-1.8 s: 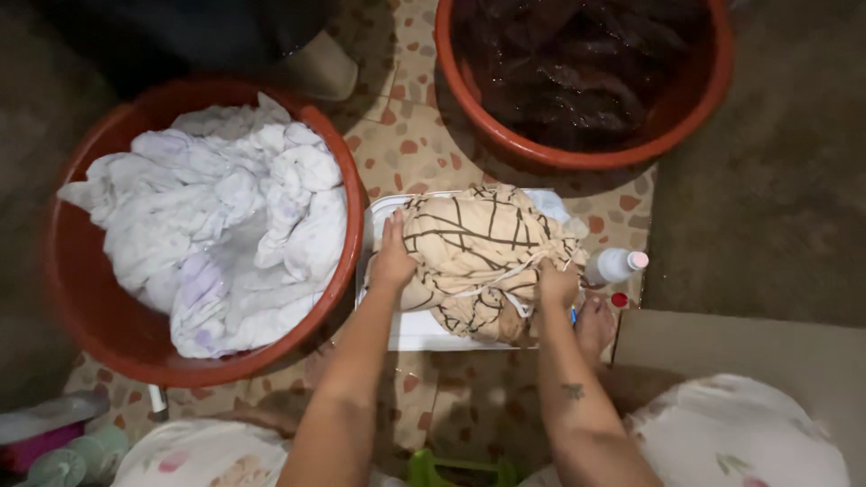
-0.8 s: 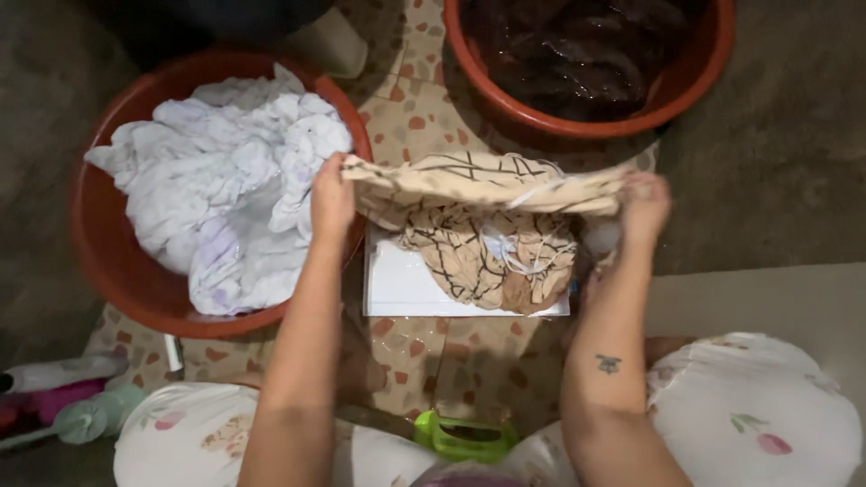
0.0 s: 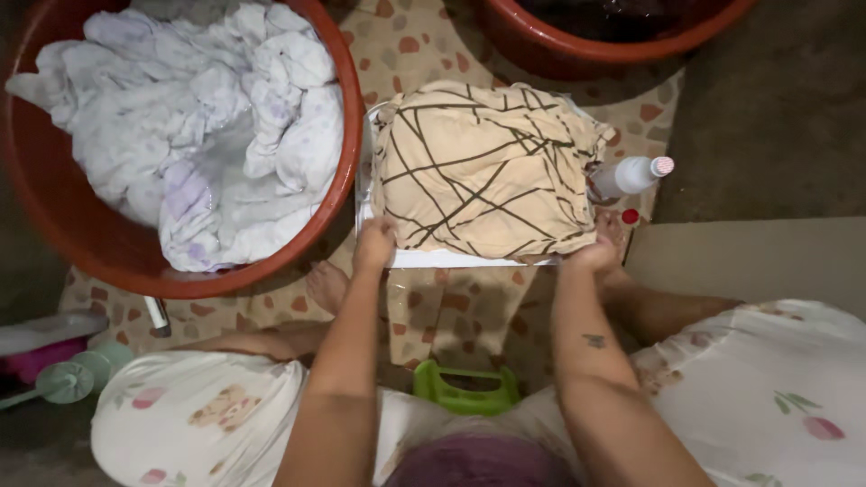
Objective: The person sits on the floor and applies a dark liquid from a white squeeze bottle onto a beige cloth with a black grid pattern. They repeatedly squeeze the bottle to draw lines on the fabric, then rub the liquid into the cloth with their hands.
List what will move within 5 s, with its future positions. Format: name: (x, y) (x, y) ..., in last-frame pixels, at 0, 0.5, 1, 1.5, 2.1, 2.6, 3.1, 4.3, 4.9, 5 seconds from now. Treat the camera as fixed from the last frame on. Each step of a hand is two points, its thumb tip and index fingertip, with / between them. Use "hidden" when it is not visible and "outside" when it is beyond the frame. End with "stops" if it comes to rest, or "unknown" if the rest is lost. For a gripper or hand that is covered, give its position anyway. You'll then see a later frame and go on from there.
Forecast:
beige cloth with black grid pattern: (484, 173) (499, 172) (500, 175) (484, 173) (488, 176) (487, 172) (494, 162) (491, 181) (501, 180) (499, 180)
left hand: (392, 231)/(391, 224) (399, 218)/(402, 222) (359, 216)/(377, 212) (353, 220)/(370, 213) (346, 216)/(367, 206) (362, 218)/(377, 214) (441, 169)/(462, 169) (375, 197)/(374, 207) (399, 191)/(399, 187) (378, 190)/(377, 185)
right hand: (596, 223)/(607, 223) (632, 223)/(619, 208) (673, 240)/(658, 218) (583, 225)/(621, 212) (637, 219)/(623, 201) (568, 213)/(575, 206) (511, 199)/(507, 198) (497, 274)/(489, 268) (525, 185)/(524, 194) (568, 192)/(563, 202)

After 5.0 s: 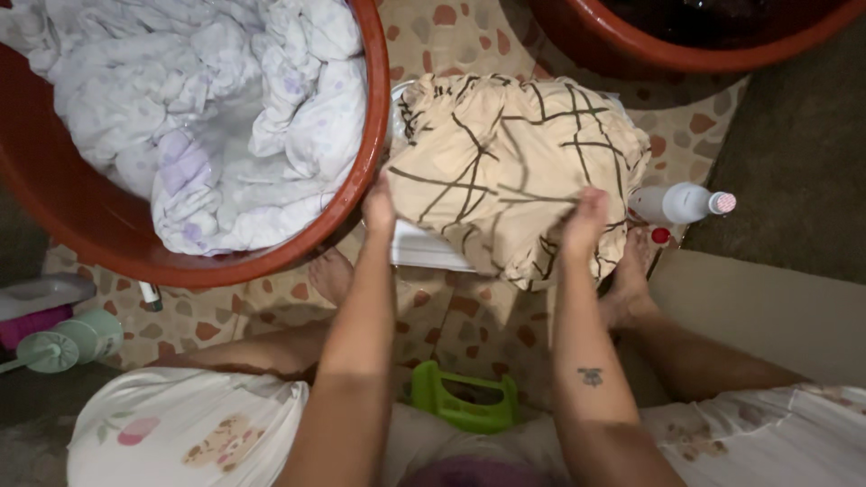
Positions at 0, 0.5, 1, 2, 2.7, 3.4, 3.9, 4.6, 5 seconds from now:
beige cloth with black grid pattern: (514, 173) (501, 174) (501, 172) (517, 168) (509, 168) (500, 176) (493, 175) stops
white squeeze bottle with red label: (677, 204) (677, 204) (677, 204) (677, 204) (677, 204) (643, 157) (592, 155) stops
left hand: (382, 174)/(381, 168) (331, 220)/(331, 223) (323, 232)/(337, 217) (395, 141)/(406, 131) (398, 191)/(401, 189) (433, 175)/(446, 178) (431, 174)/(445, 174) (429, 173)/(443, 174) (425, 176)/(437, 176)
right hand: (588, 193)/(581, 203) (647, 198)/(641, 199) (641, 208)/(646, 203) (686, 143)/(682, 141) (630, 206)/(621, 203) (647, 165)/(639, 142) (578, 168)/(594, 134) (572, 168)/(590, 135) (571, 169)/(585, 138)

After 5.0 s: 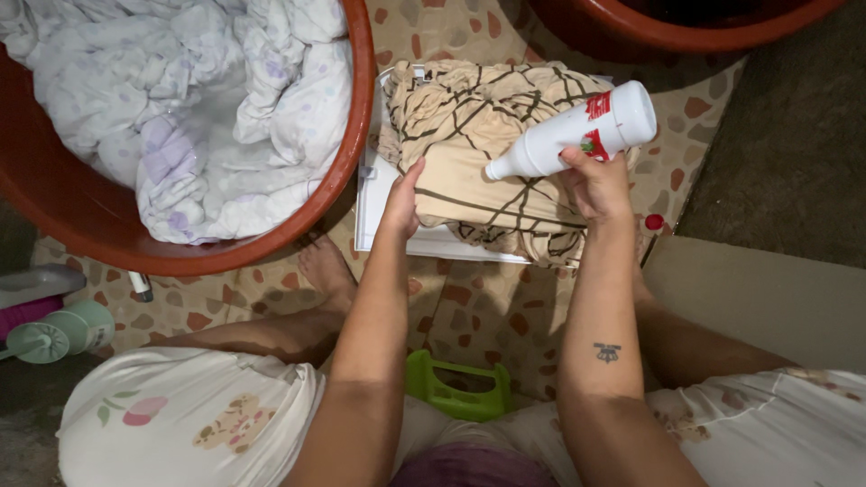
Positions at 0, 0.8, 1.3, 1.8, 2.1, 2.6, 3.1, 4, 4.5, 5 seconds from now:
beige cloth with black grid pattern: (484, 160) (506, 161) (507, 160) (501, 157) (503, 158) (506, 159) (497, 160) (493, 158) (510, 160) (498, 160)
white squeeze bottle with red label: (579, 134) (670, 152) (674, 188) (705, 172) stops
left hand: (420, 160)/(432, 160) (401, 174)/(413, 167) (404, 169)/(413, 168) (394, 171)/(404, 167) (417, 181)/(423, 181) (456, 196)/(461, 202) (387, 161)/(398, 162) (378, 171)/(386, 169) (357, 174)/(364, 171) (387, 197)/(361, 185)
right hand: (566, 150)/(581, 120) (696, 159)/(671, 145) (680, 193)/(653, 173) (592, 146)/(596, 151) (581, 167)/(585, 173) (462, 198)/(462, 197) (604, 177)/(608, 176) (467, 185)/(470, 190) (727, 156)/(722, 159) (636, 176)/(648, 171)

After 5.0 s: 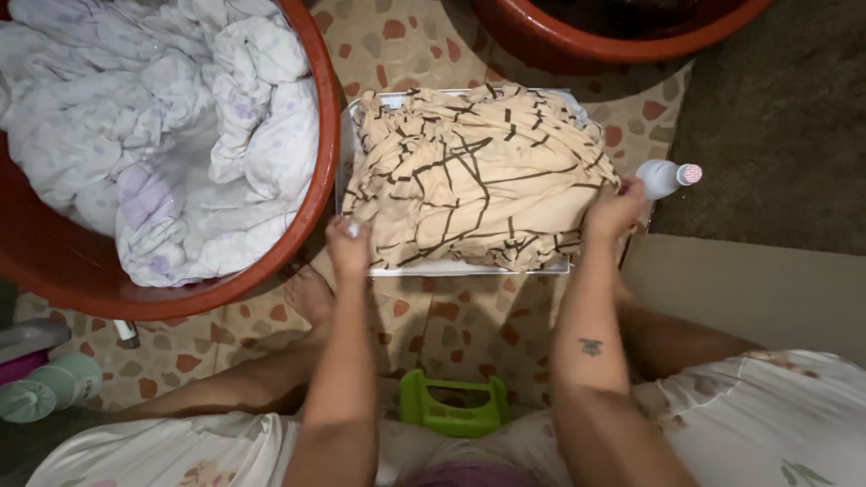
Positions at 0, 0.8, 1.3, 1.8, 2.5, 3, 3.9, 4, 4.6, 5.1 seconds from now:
beige cloth with black grid pattern: (476, 179) (497, 179) (488, 178) (488, 178) (484, 181) (484, 172) (480, 182) stops
white squeeze bottle with red label: (656, 180) (656, 180) (656, 180) (656, 180) (674, 180) (737, 115) (664, 169) (663, 169) (687, 169) (705, 165)
left hand: (370, 223)/(344, 214) (376, 191)/(379, 194) (371, 210)/(367, 176) (389, 186)/(373, 162) (423, 170)/(406, 144) (423, 150)/(411, 146) (420, 142)/(415, 145) (419, 143)/(414, 145) (413, 148)/(407, 140) (421, 158)/(415, 141)
right hand: (613, 183)/(624, 177) (670, 142)/(652, 137) (573, 193)/(600, 164) (612, 217)/(626, 217) (662, 195)/(631, 173) (751, 177)/(694, 118) (691, 163)/(662, 137) (692, 165)/(663, 138) (710, 172)/(691, 143) (729, 179)/(700, 155)

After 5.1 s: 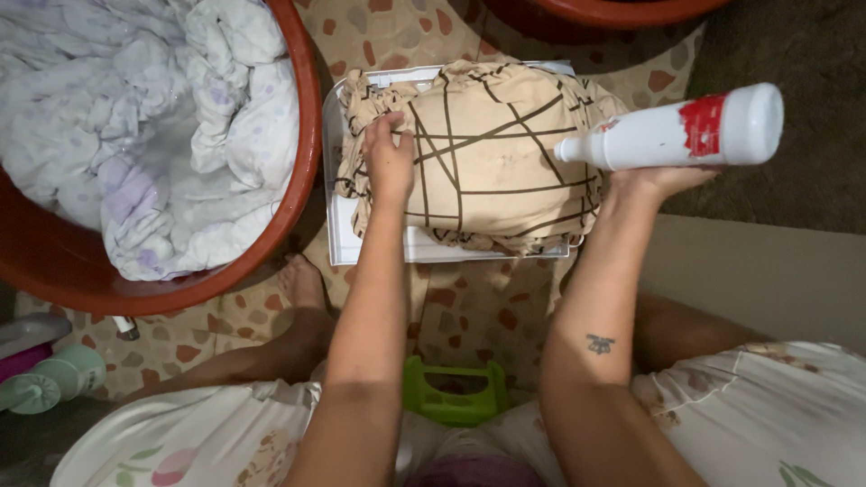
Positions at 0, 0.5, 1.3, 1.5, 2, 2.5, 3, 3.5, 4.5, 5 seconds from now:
white squeeze bottle with red label: (677, 133) (682, 134) (656, 130) (650, 132) (636, 133) (645, 129) (659, 128) (682, 133) (640, 161) (643, 169)
left hand: (407, 135)/(400, 118) (403, 132)/(399, 120) (403, 133)/(400, 123) (403, 132)/(399, 122) (400, 134)/(398, 123) (399, 137)/(397, 126) (399, 138)/(397, 128) (404, 160)/(375, 138) (382, 136)/(391, 135) (390, 161)/(364, 142)
right hand: (729, 145)/(698, 120) (738, 152)/(709, 124) (713, 129)/(684, 109) (710, 127)/(683, 107) (696, 121)/(665, 103) (702, 127)/(678, 100) (709, 137)/(683, 110) (739, 141)/(715, 116) (674, 169)/(653, 142) (656, 163)/(633, 149)

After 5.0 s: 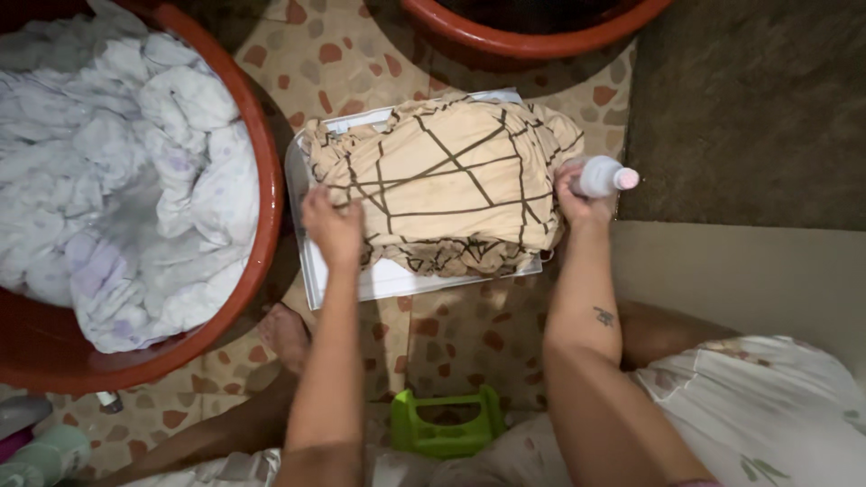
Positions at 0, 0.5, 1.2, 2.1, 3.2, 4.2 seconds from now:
white squeeze bottle with red label: (598, 177) (591, 161) stops
left hand: (355, 201)/(327, 186) (372, 159)/(370, 156) (355, 190)/(365, 191) (371, 158)/(365, 157) (402, 183)/(379, 164) (303, 219)/(288, 213)
right hand: (612, 169)/(589, 158) (536, 177)/(538, 179) (482, 181)/(480, 177) (556, 190)/(552, 190) (549, 191)/(565, 191) (566, 181)/(557, 175)

